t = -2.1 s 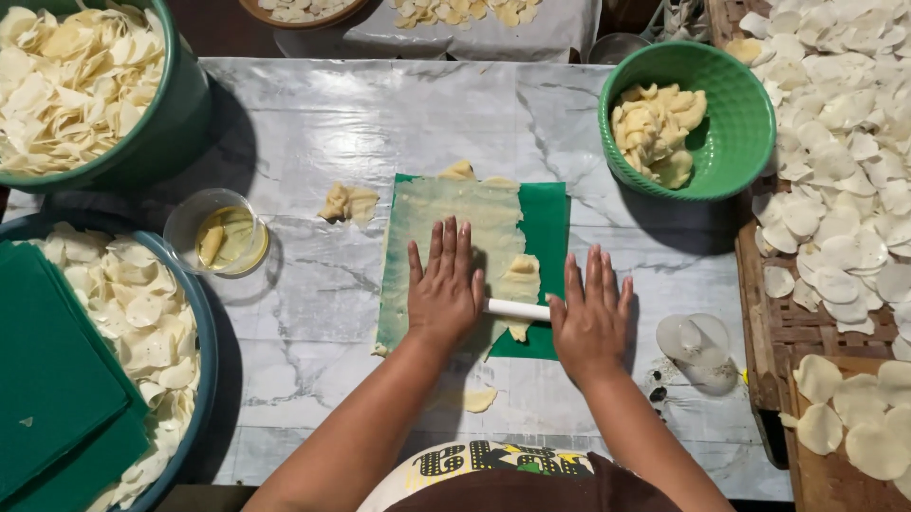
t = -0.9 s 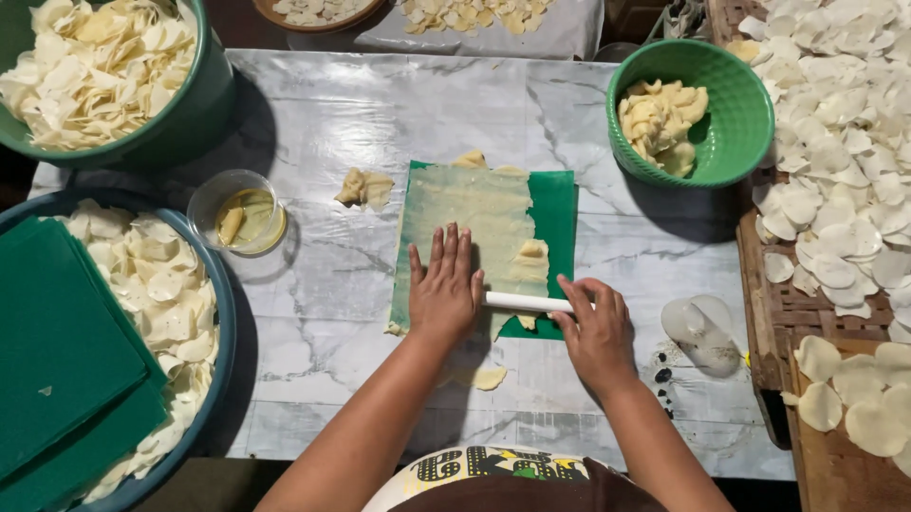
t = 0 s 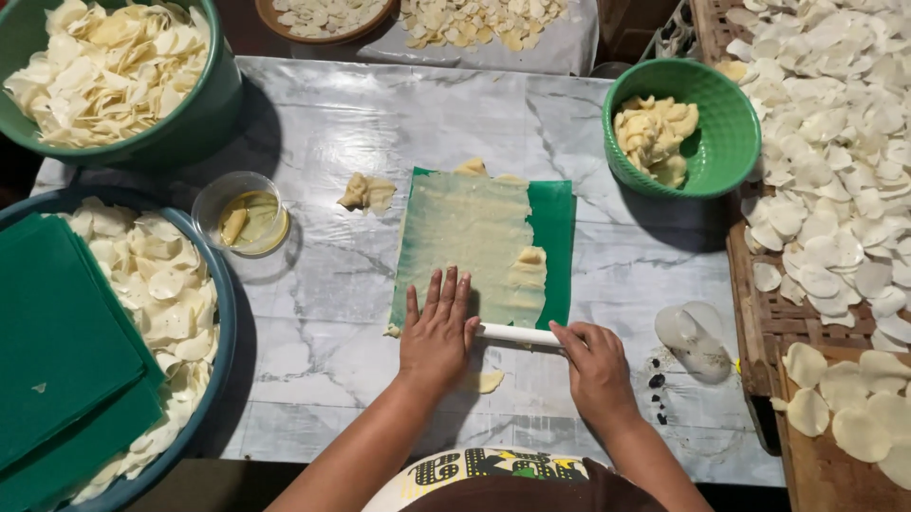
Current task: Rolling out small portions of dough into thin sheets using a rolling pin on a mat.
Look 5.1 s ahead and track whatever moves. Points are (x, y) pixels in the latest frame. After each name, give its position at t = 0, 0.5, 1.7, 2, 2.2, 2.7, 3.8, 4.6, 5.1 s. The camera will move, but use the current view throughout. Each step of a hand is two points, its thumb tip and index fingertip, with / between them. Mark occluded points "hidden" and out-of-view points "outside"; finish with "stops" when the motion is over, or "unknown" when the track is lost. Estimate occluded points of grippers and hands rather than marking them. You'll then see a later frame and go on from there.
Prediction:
white rolling pin: (512, 334) (519, 270) (518, 272) (515, 301) (521, 265) (520, 256) (525, 272) (521, 239) (534, 255)
left hand: (475, 319)/(466, 275) (489, 239)/(475, 202) (486, 231)/(469, 190) (479, 282)/(471, 239) (493, 238)/(485, 194) (492, 230)/(484, 190) (491, 278)/(487, 236) (507, 209)/(496, 166) (499, 241)/(493, 197)
right hand: (573, 351)/(554, 325) (540, 272)/(557, 229) (545, 261)/(569, 222) (566, 317)/(551, 298) (566, 286)/(560, 263) (545, 279)/(563, 234) (538, 310)/(568, 264) (555, 258)/(554, 230) (557, 290)/(561, 248)

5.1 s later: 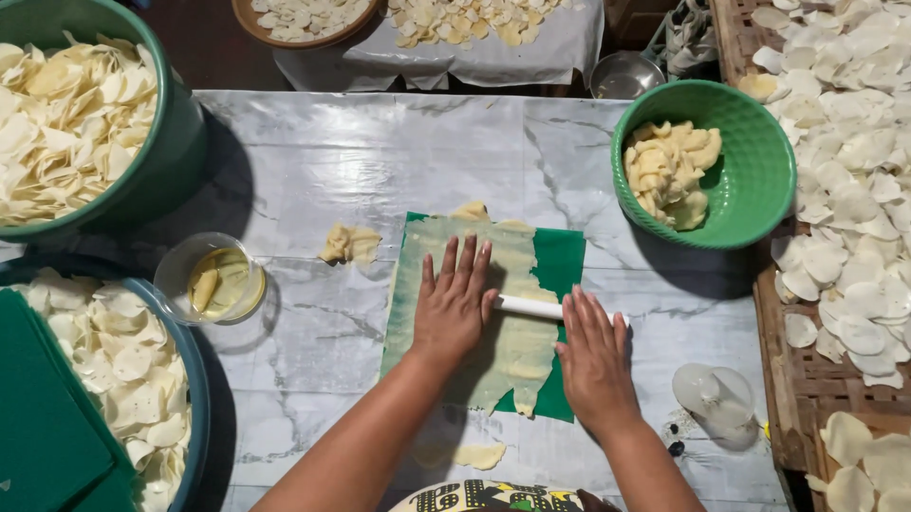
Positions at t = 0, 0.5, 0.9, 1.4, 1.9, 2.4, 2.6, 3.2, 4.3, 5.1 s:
white rolling pin: (535, 307) (526, 282) (530, 282) (525, 302) (521, 346) (519, 357) (515, 388) (505, 388) (526, 360) (501, 248)
left hand: (495, 290)/(487, 243) (503, 233)/(487, 191) (498, 238)/(481, 196) (490, 273)/(472, 220) (489, 318)/(477, 269) (486, 303)/(465, 254) (478, 361)/(466, 311) (417, 385)/(388, 342) (487, 375)/(482, 331) (496, 182)/(469, 146)
right hand: (561, 344)/(564, 299) (540, 282)/(567, 239) (537, 294)/(565, 246) (569, 302)/(571, 276) (546, 346)/(574, 302) (563, 325)/(587, 284) (555, 385)/(577, 342) (567, 401)/(563, 371) (593, 376)/(574, 345) (525, 210)/(535, 180)

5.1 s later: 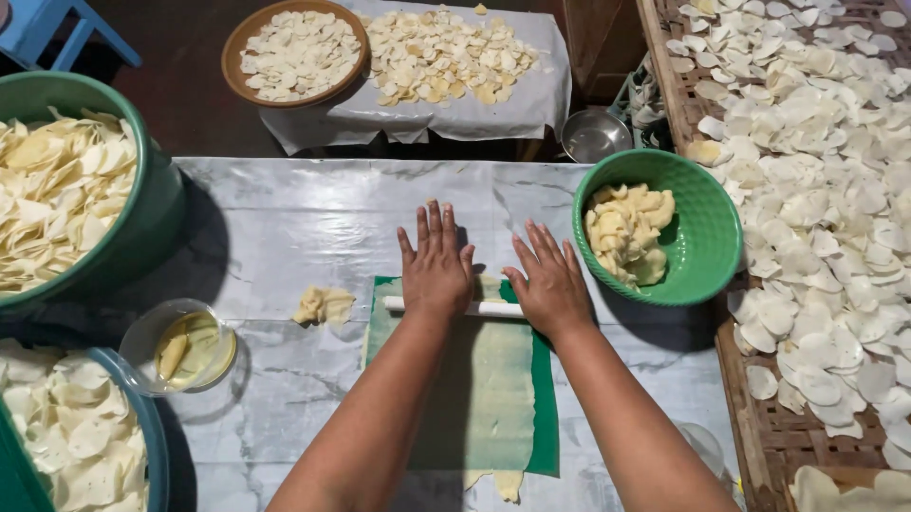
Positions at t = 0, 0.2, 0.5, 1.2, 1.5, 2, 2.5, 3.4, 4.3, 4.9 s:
white rolling pin: (481, 307) (482, 308) (486, 315) (483, 307) (482, 314) (486, 330) (487, 338) (487, 325) (486, 320) (487, 300)
small dough scrap: (453, 262) (453, 262) (438, 268) (462, 243) (513, 248) (523, 307) (524, 315) (524, 315) hidden hidden
left hand: (474, 244)/(447, 208) (453, 262)/(418, 221) (433, 278)/(400, 241) (431, 272)/(401, 224) (431, 292)/(412, 235) (438, 315)/(422, 264) (444, 328)/(425, 272) (472, 307)/(442, 263) (464, 308)/(445, 265) (453, 251)/(434, 211)
right hand: (503, 270)/(514, 239) (508, 257)/(506, 241) (445, 271)/(444, 263) (466, 244)/(467, 234) (516, 268)/(517, 242) (538, 304)/(537, 274) (551, 360)/(551, 340) (524, 340)/(543, 292) (518, 326)/(544, 280) (511, 279)/(531, 237)

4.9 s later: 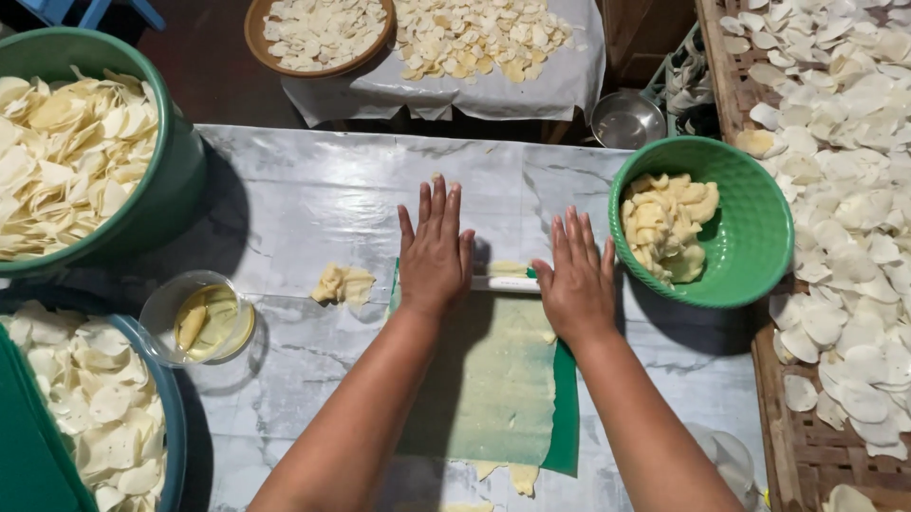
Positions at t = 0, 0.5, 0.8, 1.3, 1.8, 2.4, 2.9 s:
white rolling pin: (505, 283) (498, 245) (498, 247) (506, 233) (493, 245) (478, 316) (481, 321)
left hand: (472, 230)/(454, 187) (471, 207)/(453, 171) (470, 203)/(455, 179) (468, 237)/(468, 222) (442, 284)/(442, 252) (430, 356)/(431, 321) (431, 358)/(431, 325)
right hand: (532, 262)/(556, 219) (515, 222)/(540, 189) (555, 232)/(552, 225) (715, 220)/(717, 221) (664, 240)/(676, 221) (688, 213)/(700, 195) (690, 225)/(691, 205)

